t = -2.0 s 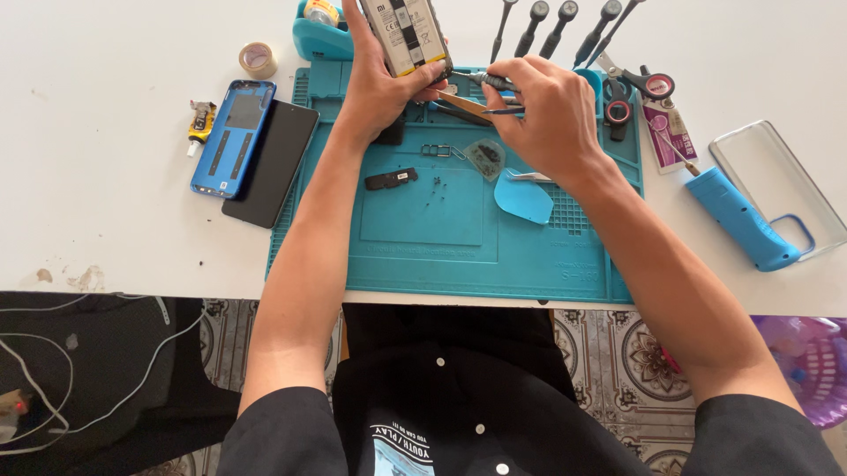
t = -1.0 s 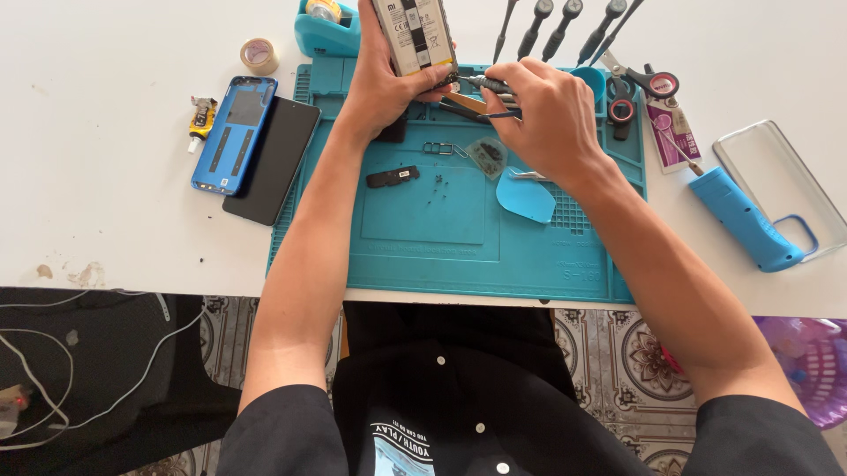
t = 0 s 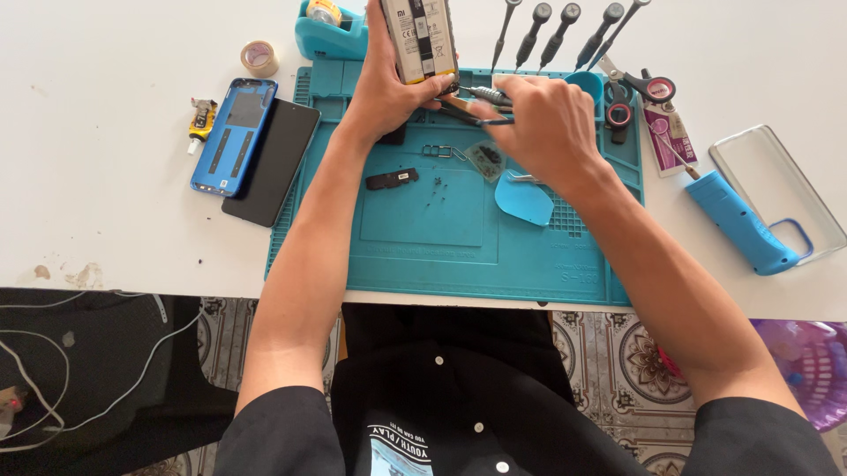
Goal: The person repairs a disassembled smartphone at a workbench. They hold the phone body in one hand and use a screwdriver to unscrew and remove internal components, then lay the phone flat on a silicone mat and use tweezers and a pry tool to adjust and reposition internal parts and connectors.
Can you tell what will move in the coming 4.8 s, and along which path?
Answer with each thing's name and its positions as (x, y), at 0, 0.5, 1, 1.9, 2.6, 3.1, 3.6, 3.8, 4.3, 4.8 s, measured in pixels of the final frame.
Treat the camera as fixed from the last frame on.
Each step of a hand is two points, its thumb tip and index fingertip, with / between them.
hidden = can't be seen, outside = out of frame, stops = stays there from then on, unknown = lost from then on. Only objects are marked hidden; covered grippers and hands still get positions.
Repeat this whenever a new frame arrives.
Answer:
left hand: (450, 75)/outside (451, 76)/outside (451, 75)/outside (450, 75)/outside (451, 76)/outside (450, 75)/outside (443, 64)/(406, 1) (444, 64)/(411, 5) (451, 67)/outside (437, 57)/(403, 1)
right hand: (474, 107)/(500, 84) (475, 103)/(495, 93) (476, 116)/(495, 84) (475, 119)/(492, 77) (478, 111)/(491, 93) (477, 108)/(495, 96) (481, 112)/(492, 99) (479, 111)/(493, 99) (477, 110)/(497, 102) (492, 110)/(513, 106)

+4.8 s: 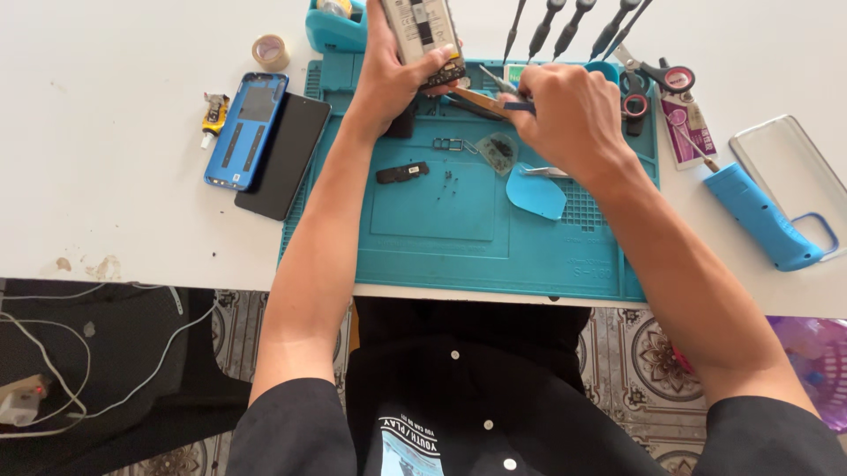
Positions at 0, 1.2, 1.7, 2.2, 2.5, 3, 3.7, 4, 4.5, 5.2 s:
disassembled phone body with battery: (423, 29) (463, 36) stops
silver precision screwdriver: (511, 90) (481, 153) stops
thin dark blue pry tool: (517, 106) (560, 63) (558, 62) (561, 61) (561, 61) (559, 62) (556, 62) stops
left hand: (449, 48)/outside (487, 69)/outside (487, 67)/outside (484, 65)/outside (484, 77)/outside stops
right hand: (504, 102)/(526, 97) (512, 63)/(508, 83) (510, 64)/(505, 80) (512, 66)/(507, 83) (512, 65)/(508, 82) (512, 65)/(505, 81) (512, 65)/(506, 82) (509, 65)/(504, 80) (509, 65)/(504, 78) (506, 71)/(503, 78)

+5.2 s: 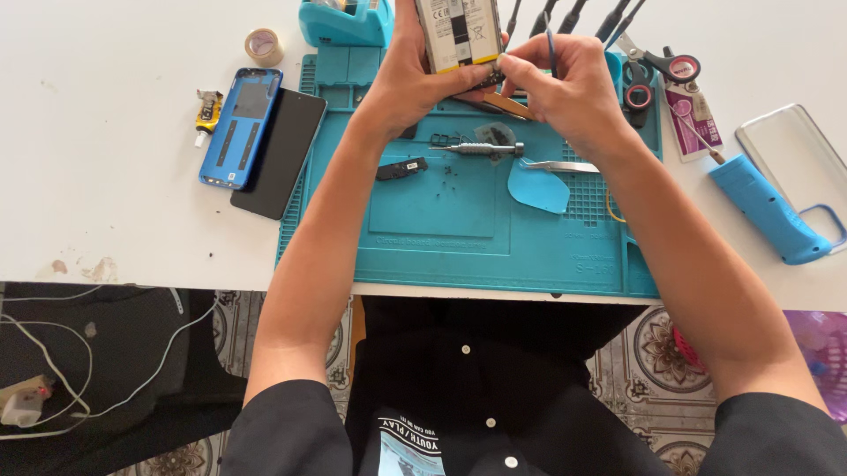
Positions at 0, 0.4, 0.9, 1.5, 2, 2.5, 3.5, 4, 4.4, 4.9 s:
thin dark blue pry tool: (552, 54) (547, 55) (539, 57) (540, 57) (536, 55) (538, 59) (531, 59) (529, 61) (529, 60) (526, 69)

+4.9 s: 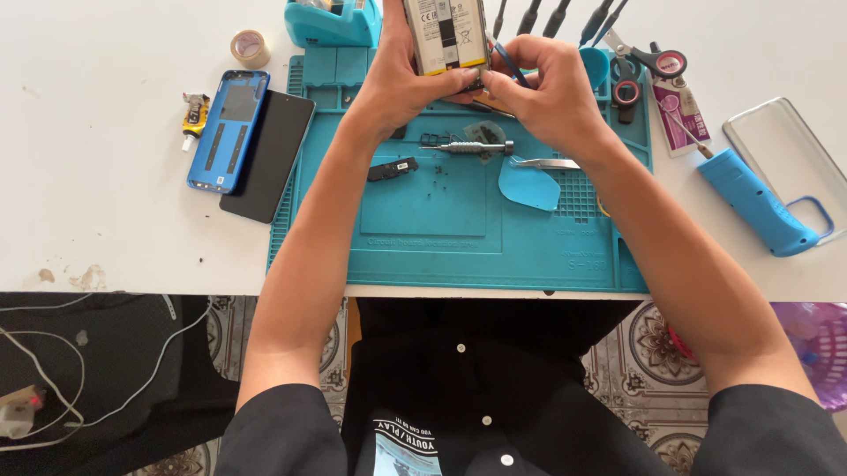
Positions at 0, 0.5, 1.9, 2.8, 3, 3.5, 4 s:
disassembled phone body with battery: (447, 32) (445, 31) (446, 35) (446, 36) (447, 36) (440, 37) (459, 62)
thin dark blue pry tool: (512, 67) (505, 65) (500, 68) (500, 66) (500, 67) (527, 41) (528, 52)
left hand: (468, 74)/outside (465, 78)/outside (460, 76)/outside (464, 72)/outside (464, 74)/outside (465, 51)/outside (471, 34)/(465, 10)
right hand: (489, 76)/(491, 75) (485, 79)/(488, 75) (481, 79)/(483, 75) (484, 80)/(485, 77) (485, 81)/(485, 80) (501, 40)/(496, 34) (497, 46)/(492, 56)

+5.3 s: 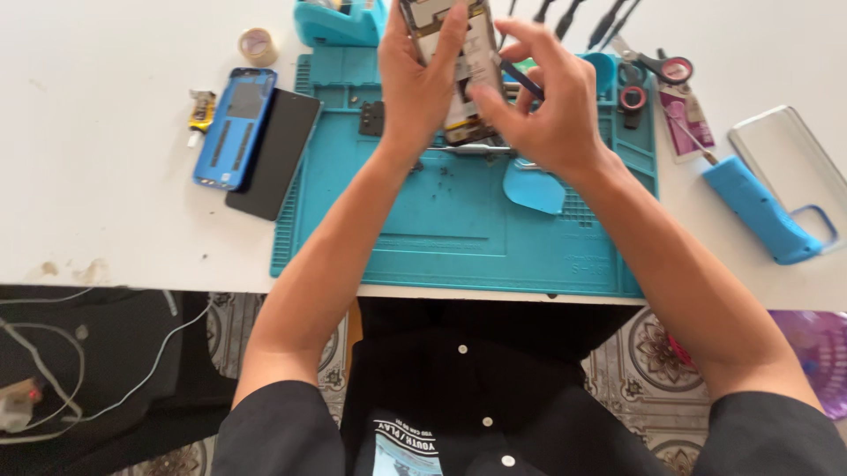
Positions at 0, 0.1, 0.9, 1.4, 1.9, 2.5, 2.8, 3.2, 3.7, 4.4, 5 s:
disassembled phone body with battery: (455, 56) (461, 60) (453, 74) (422, 120) (417, 120) (420, 127) stops
thin dark blue pry tool: (521, 79) (502, 80) (483, 118) (471, 141) (466, 144) (460, 158) stops
left hand: (458, 16)/(450, 7) (458, 18)/outside outside outside/(416, 34) outside/(404, 15) outside/(430, 8) outside/(428, 19) outside/(426, 18) outside/(423, 13) outside/(423, 13) outside/(416, 72)
right hand: (480, 94)/(499, 25) (459, 116)/(497, 27) (494, 158)/(483, 42) (464, 192)/(459, 84) (456, 184)/(450, 79) (458, 188)/(426, 90) (457, 186)/(426, 91) (454, 191)/(433, 77) (457, 190)/(439, 71) (454, 190)/(437, 74) (454, 196)/(435, 77)

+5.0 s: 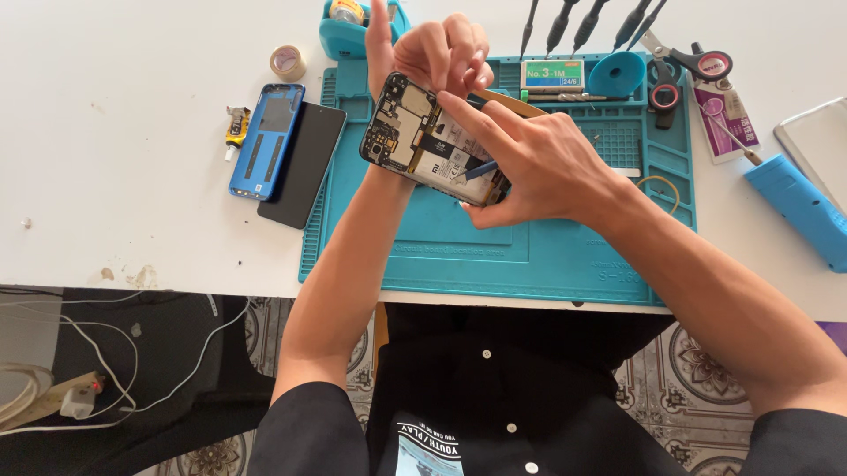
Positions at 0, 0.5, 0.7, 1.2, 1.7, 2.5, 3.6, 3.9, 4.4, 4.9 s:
thin dark blue pry tool: (480, 171) (486, 174) (486, 175) (482, 180) (487, 175) (487, 175) (486, 176) (485, 179) (487, 186) (489, 172)
left hand: (367, 4)/(430, 86) (358, 10)/(426, 92) (356, 9)/(424, 93) (349, 18)/(417, 89) (351, 16)/(421, 82) (355, 16)/(422, 83) (364, 13)/(430, 83) (370, 15)/(433, 81) (368, 13)/(425, 78) (363, 18)/(430, 76)

